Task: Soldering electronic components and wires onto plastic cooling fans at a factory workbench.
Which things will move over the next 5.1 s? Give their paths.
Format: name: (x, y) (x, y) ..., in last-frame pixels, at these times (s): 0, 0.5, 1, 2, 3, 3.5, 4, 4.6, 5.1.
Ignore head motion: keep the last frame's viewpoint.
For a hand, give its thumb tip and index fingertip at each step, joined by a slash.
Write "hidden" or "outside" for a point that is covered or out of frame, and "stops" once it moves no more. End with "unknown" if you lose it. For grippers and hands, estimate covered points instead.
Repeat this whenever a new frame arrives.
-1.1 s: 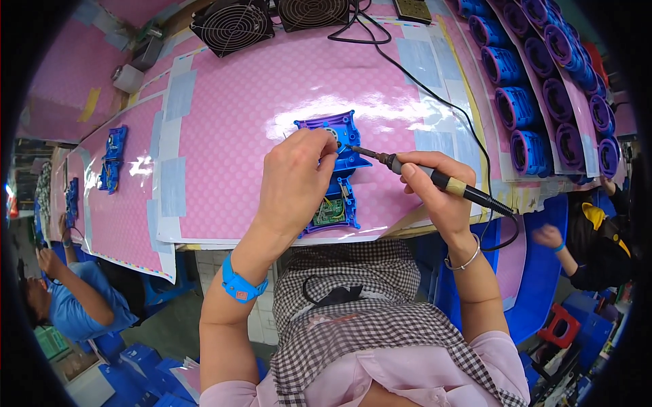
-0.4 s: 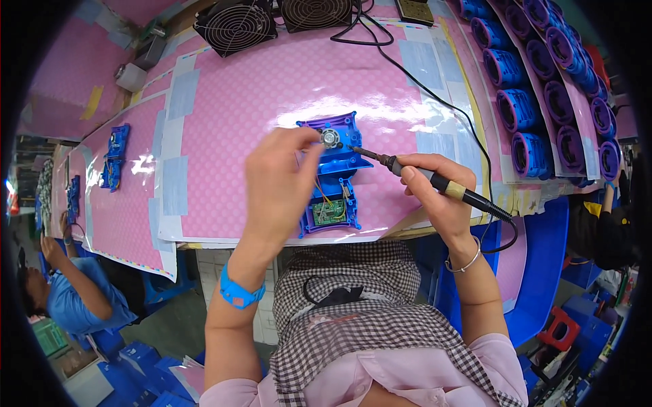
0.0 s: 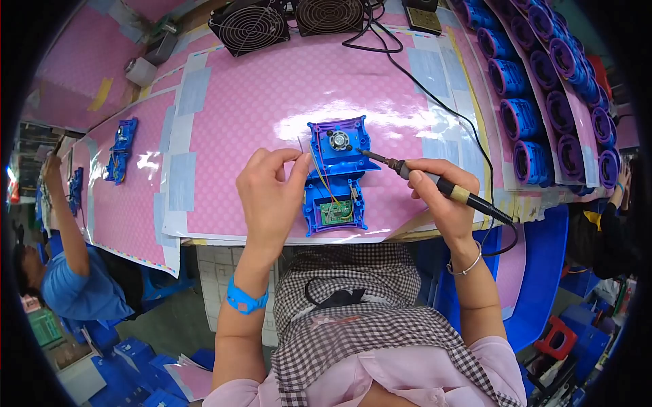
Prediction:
soldering iron: (436, 182) (436, 185) (440, 184) (436, 186) (454, 184) (437, 190) (423, 188) (446, 186) (504, 185)
left hand: (307, 163)/(298, 157) (340, 163)/(339, 154) (344, 165)/(343, 157) (343, 164)/(342, 156) (337, 162)/(336, 153) (317, 161)/(313, 156) (330, 158)/(328, 151) (330, 159)/(328, 152) (342, 171)/(329, 159)
right hand: (414, 173)/(409, 161) (413, 176)/(409, 162) (416, 176)/(412, 162) (415, 178)/(411, 164) (436, 181)/(440, 162) (412, 186)/(414, 169) (392, 181)/(394, 167) (421, 181)/(425, 165) (498, 175)/(496, 152)

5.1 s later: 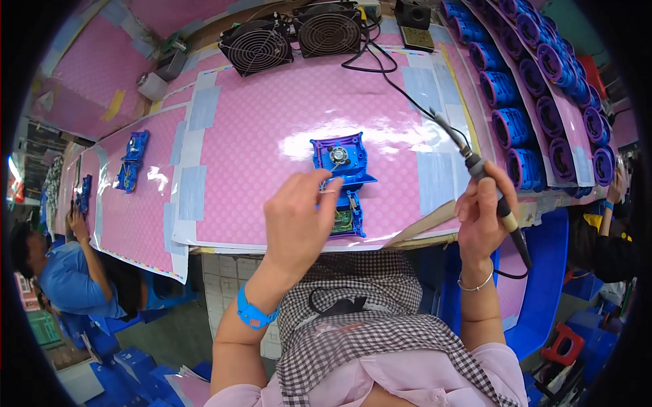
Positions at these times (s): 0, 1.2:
left hand: (338, 185)/(327, 175) (187, 163)/(213, 191)
right hand: (482, 180)/(479, 159) (553, 75)/(558, 67)

